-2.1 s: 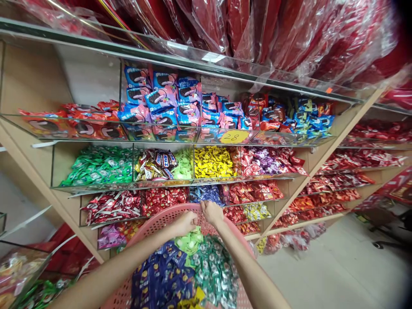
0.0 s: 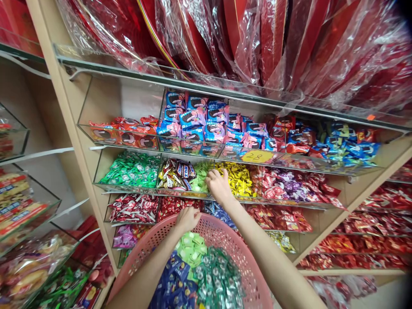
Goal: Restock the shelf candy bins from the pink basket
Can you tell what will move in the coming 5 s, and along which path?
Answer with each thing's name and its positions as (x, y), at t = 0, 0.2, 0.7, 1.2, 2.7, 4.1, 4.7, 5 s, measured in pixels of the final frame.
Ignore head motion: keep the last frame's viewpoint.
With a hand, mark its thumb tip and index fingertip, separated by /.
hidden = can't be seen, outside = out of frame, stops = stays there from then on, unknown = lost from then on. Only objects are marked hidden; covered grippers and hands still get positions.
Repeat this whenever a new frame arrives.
pink perforated basket of candies: (192, 273) (189, 273) (187, 269) (193, 272) (196, 258) (191, 259) (191, 263) (197, 265)
light green wrapped candy: hidden hidden (215, 206) (211, 216) hidden hidden hidden hidden
light green wrapped candy: hidden hidden hidden hidden hidden hidden (202, 213) (205, 230)
left hand: (200, 213)/(200, 216) (199, 213)/(198, 215) (204, 213)/(205, 209) (203, 211)/(207, 203) (200, 210)/(205, 210) (199, 211)/(204, 208) (199, 213)/(202, 212) (199, 211)/(205, 210)
right hand: (208, 181)/(207, 184) (213, 183)/(210, 183) (223, 208)/(221, 208) (217, 216)/(216, 218) unknown

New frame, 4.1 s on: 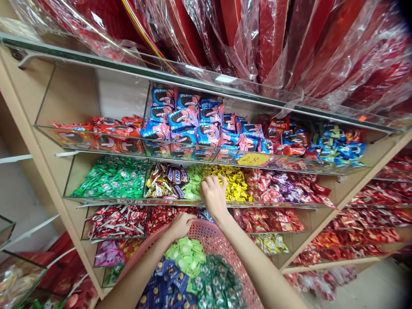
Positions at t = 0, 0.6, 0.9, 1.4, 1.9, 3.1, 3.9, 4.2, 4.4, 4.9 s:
pink perforated basket of candies: (185, 276) (185, 282) (192, 284) (191, 285) (189, 282) (186, 278) (188, 274) (190, 277) stops
light green wrapped candy: hidden (196, 222) (200, 241) (197, 247) hidden hidden hidden hidden hidden hidden
right hand: (202, 187)/(201, 189) (204, 224)/(205, 230) (205, 241)/(207, 245) (202, 256)/(204, 258) (197, 239)/(200, 243) (204, 206)/(204, 211) (194, 180)/(194, 181) (196, 183)/(196, 184) (197, 185)/(196, 186) (197, 188)/(196, 191)

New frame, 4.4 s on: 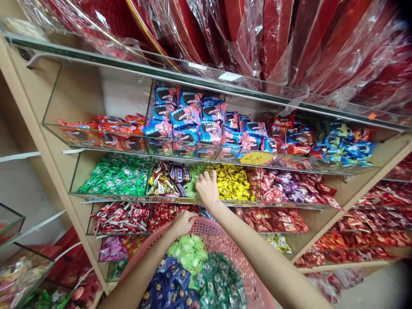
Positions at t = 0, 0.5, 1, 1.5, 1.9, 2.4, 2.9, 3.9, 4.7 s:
light green wrapped candy: hidden hidden (210, 190) (198, 214) (199, 239) hidden hidden hidden hidden
right hand: (199, 183)/(198, 184) (199, 187)/(198, 190) (204, 187)/(201, 188) (207, 213)/(206, 214) (204, 235)/(203, 238) (189, 237)/(187, 237) (184, 235)/(184, 239) (204, 188)/(203, 190) (202, 187)/(200, 190)

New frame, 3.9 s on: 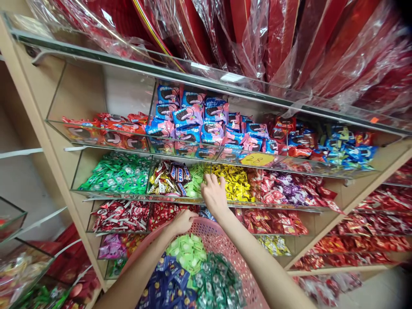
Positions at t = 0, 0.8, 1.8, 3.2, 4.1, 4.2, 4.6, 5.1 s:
light green wrapped candy: hidden (195, 186) (192, 235) hidden hidden hidden hidden hidden
right hand: (204, 188)/(203, 190) (202, 188)/(201, 190) (199, 235)/(199, 236) (197, 183)/(195, 185) (197, 182)/(197, 184) (197, 182)/(197, 184) (198, 176)/(197, 179) (201, 214)/(199, 214)

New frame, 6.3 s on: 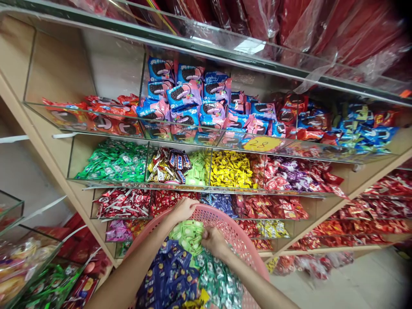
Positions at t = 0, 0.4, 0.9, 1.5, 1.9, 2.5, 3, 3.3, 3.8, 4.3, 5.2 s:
light green wrapped candy: hidden hidden hidden hidden hidden (197, 182) (197, 203) (195, 225) (200, 229) (199, 233) hidden
right hand: (206, 241)/(204, 240) (206, 244)/(204, 243) (208, 234)/(206, 230) (193, 182)/(187, 179) (188, 180)/(186, 179) (202, 178)/(202, 177) (201, 204)/(202, 204) (199, 224)/(202, 225) (205, 232)/(206, 227) (204, 235)/(205, 234) (201, 235)/(203, 232)

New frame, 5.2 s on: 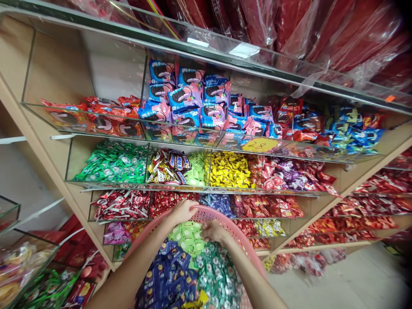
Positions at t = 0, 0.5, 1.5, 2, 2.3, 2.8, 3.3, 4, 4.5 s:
light green wrapped candy: hidden hidden hidden (191, 180) (195, 180) (199, 213) (198, 223) (195, 228) (195, 231)
right hand: (201, 235)/(203, 232) (206, 221)/(207, 224) (196, 182)/(194, 178) (195, 180)/(193, 180) (198, 181)/(196, 180) (201, 219)/(201, 217) (202, 221)/(198, 220) (199, 228)/(200, 227) (197, 240)/(199, 239)

